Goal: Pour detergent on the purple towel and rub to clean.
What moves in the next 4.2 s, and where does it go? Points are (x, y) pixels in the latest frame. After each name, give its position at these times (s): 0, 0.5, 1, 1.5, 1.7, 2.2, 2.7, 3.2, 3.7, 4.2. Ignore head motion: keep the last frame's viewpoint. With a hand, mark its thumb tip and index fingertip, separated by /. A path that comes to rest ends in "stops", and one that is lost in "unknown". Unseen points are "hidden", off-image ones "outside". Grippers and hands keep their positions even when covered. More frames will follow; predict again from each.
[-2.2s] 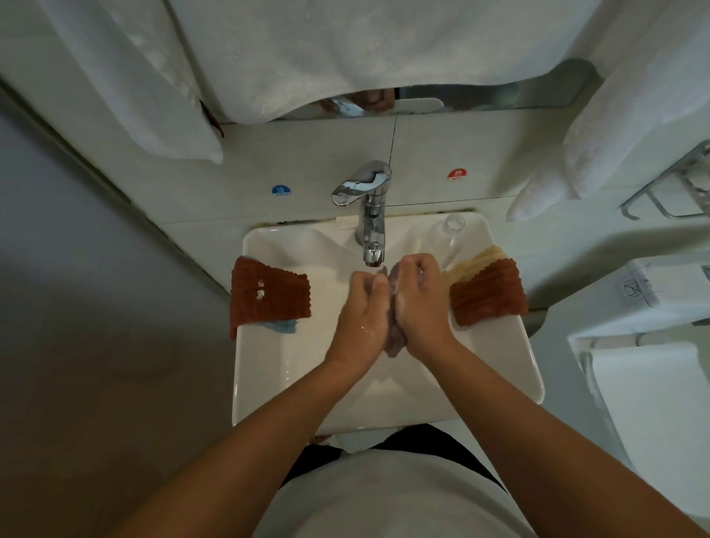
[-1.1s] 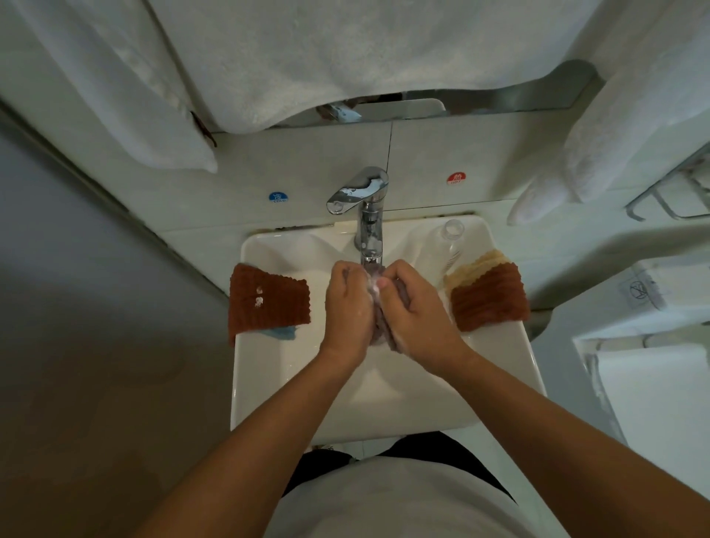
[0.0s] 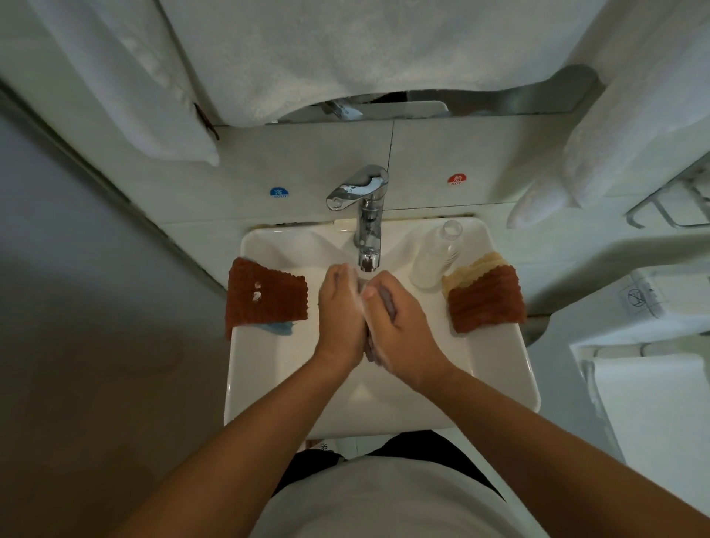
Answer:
purple towel: (369, 314) (373, 318) (382, 315) (387, 314) (383, 314) (366, 309) (345, 287) (361, 299) (361, 311) (377, 310)
left hand: (350, 271)/(362, 288) (355, 267)/(364, 281) (340, 283)/(341, 258) (344, 249)/(344, 220) (351, 238)/(350, 207) (324, 281)/(326, 268) (328, 288)/(333, 290) (339, 226)/(354, 196) (339, 292)/(346, 303) (370, 290)/(374, 291)
right hand: (370, 288)/(369, 307) (377, 279)/(378, 303) (377, 337)/(387, 310) (385, 335)/(387, 311) (383, 336)/(386, 310) (371, 334)/(369, 306) (326, 284)/(336, 301) (366, 309)/(366, 290) (362, 310)/(364, 296) (383, 278)/(385, 277)

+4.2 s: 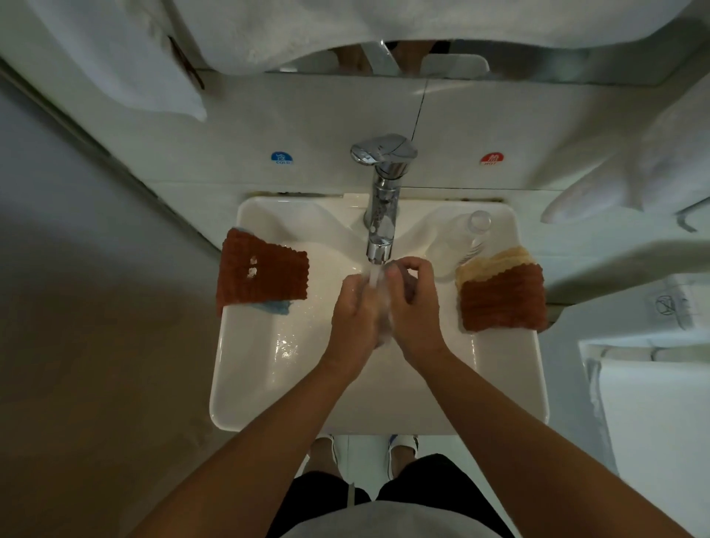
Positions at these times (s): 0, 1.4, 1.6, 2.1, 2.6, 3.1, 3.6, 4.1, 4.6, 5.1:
purple towel: (383, 305) (373, 318) (380, 302) (365, 307) (379, 303) (381, 324) (374, 308) (361, 301) (387, 322) (394, 334)
left hand: (376, 282)/(381, 283) (360, 278)/(368, 292) (368, 280)/(372, 282) (357, 273)/(369, 278) (370, 277)/(368, 280) (373, 290)/(370, 296) (362, 272)/(363, 272) (361, 271)/(357, 277) (379, 292)/(386, 300) (403, 353)/(381, 308)
right hand: (393, 269)/(395, 268) (372, 298)/(374, 306) (389, 285)/(381, 279) (365, 275)/(363, 285) (376, 269)/(382, 269) (388, 292)/(391, 296) (367, 269)/(370, 270) (353, 284)/(366, 293) (370, 288)/(380, 296) (397, 355)/(402, 315)

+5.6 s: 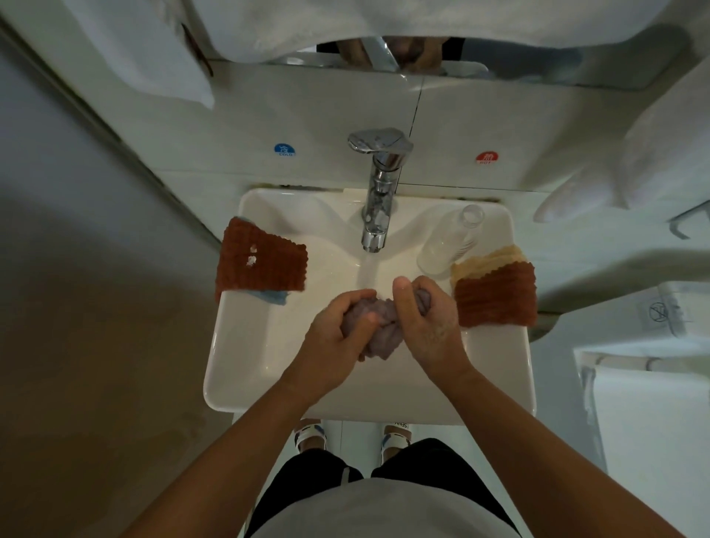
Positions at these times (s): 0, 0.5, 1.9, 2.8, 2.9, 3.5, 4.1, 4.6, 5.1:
purple towel: (383, 322) (374, 308) (374, 297) (373, 303) (375, 305) (371, 291) (378, 302) (357, 305) (364, 317)
left hand: (372, 310)/(374, 292) (353, 278)/(352, 289) (364, 265)/(368, 274) (365, 290)/(372, 286) (361, 288)/(369, 287) (361, 279)/(370, 288) unknown
right hand: (396, 279)/(407, 307) (377, 293)/(386, 279) (363, 284)/(370, 275) (379, 291)/(384, 284) (379, 297)/(388, 283) (370, 260)/(376, 263) (377, 273)/(377, 278) (356, 296)/(357, 297) (380, 294)/(383, 284)

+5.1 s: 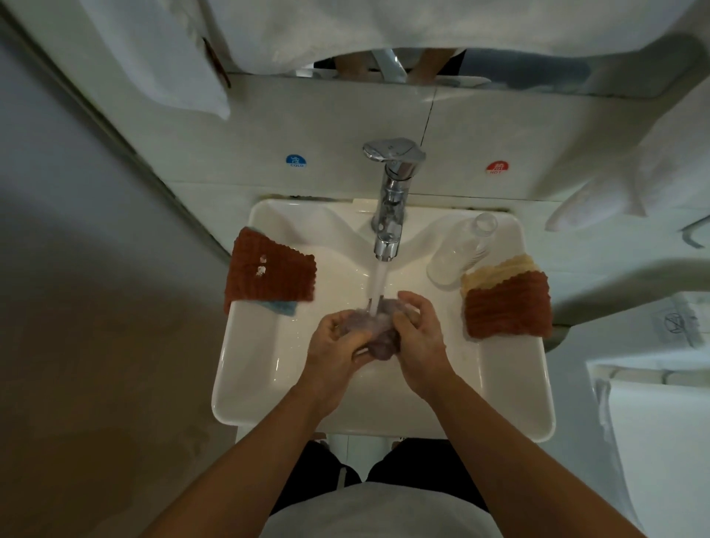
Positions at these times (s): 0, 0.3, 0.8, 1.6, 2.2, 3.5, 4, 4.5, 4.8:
purple towel: (375, 327) (360, 324) (362, 328) (372, 321) (367, 315) (382, 310) (368, 320) (379, 307) (380, 322)
left hand: (376, 327)/(363, 318) (340, 313)/(346, 314) (356, 304)/(365, 312) (358, 295)/(360, 303) (359, 296)/(360, 295) (376, 309)/(366, 280) (364, 300)/(377, 308) (379, 310)/(374, 298) (384, 331)/(371, 295)
right hand: (391, 304)/(394, 293) (364, 329)/(374, 304) (369, 310)/(370, 311) (366, 318)/(373, 314) (369, 300)/(372, 309) (382, 300)/(397, 289) (375, 300)/(377, 311) (382, 292)/(392, 286) (397, 293)/(398, 321)

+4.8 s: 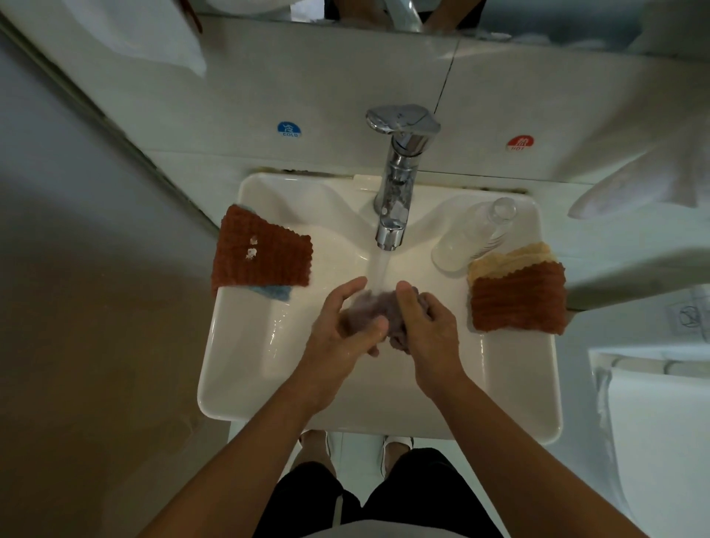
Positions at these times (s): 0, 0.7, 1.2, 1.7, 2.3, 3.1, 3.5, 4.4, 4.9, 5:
purple towel: (380, 315) (383, 319) (371, 300) (398, 303) (372, 305) (409, 311) (450, 315) (463, 320) (461, 315) (459, 311)
chrome faucet handle: (403, 121) (403, 121) (403, 121) (403, 121) (403, 121) (403, 121) (403, 121) (403, 121) (407, 121) (397, 136)
left hand: (384, 326)/(372, 286) (355, 291)/(371, 298) (318, 274)/(356, 277) (354, 281)/(384, 292) (379, 279)/(367, 277) (408, 285)/(421, 301) (444, 283)/(449, 299) (428, 298)/(456, 287) (364, 191)/(376, 95) (354, 206)/(364, 115)
right hand: (400, 284)/(400, 313) (402, 285)/(405, 290) (378, 309)/(387, 276) (413, 322)/(419, 283) (375, 289)/(372, 289) (420, 300)/(415, 307) (458, 274)/(453, 283) (445, 310)/(459, 285) (438, 307)/(457, 284) (439, 302)/(459, 279)

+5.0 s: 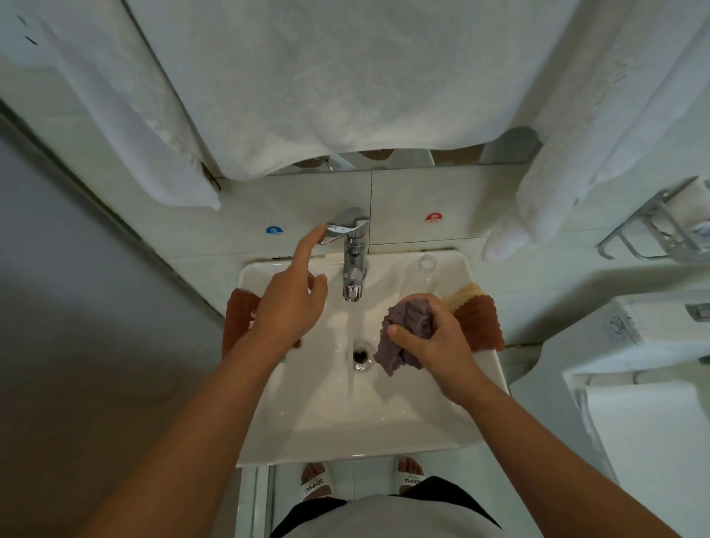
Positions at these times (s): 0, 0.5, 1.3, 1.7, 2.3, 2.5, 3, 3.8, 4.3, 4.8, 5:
purple towel: (404, 334) (361, 332) (354, 346) (356, 347) (357, 348) (359, 348) (355, 337) hidden hidden (355, 349) (357, 338)
left hand: (322, 274)/(320, 221) (346, 327)/(373, 326) (348, 314)/(361, 331) (350, 327)/(365, 337) (348, 319)/(361, 337) (352, 317)/(345, 319) (358, 319)/(352, 314) (339, 304)/(356, 331) (343, 322)/(357, 342) (344, 330)/(360, 343) (345, 322)/(365, 335)
right hand: (389, 330)/(399, 312) (361, 305)/(351, 308) (358, 316)/(354, 335) (361, 322)/(355, 337) (363, 313)/(361, 334) (359, 318)/(356, 342) (366, 311)/(358, 324) (364, 313)/(360, 333) (360, 318)/(356, 350) (360, 320)/(361, 335) (371, 333)/(358, 326)

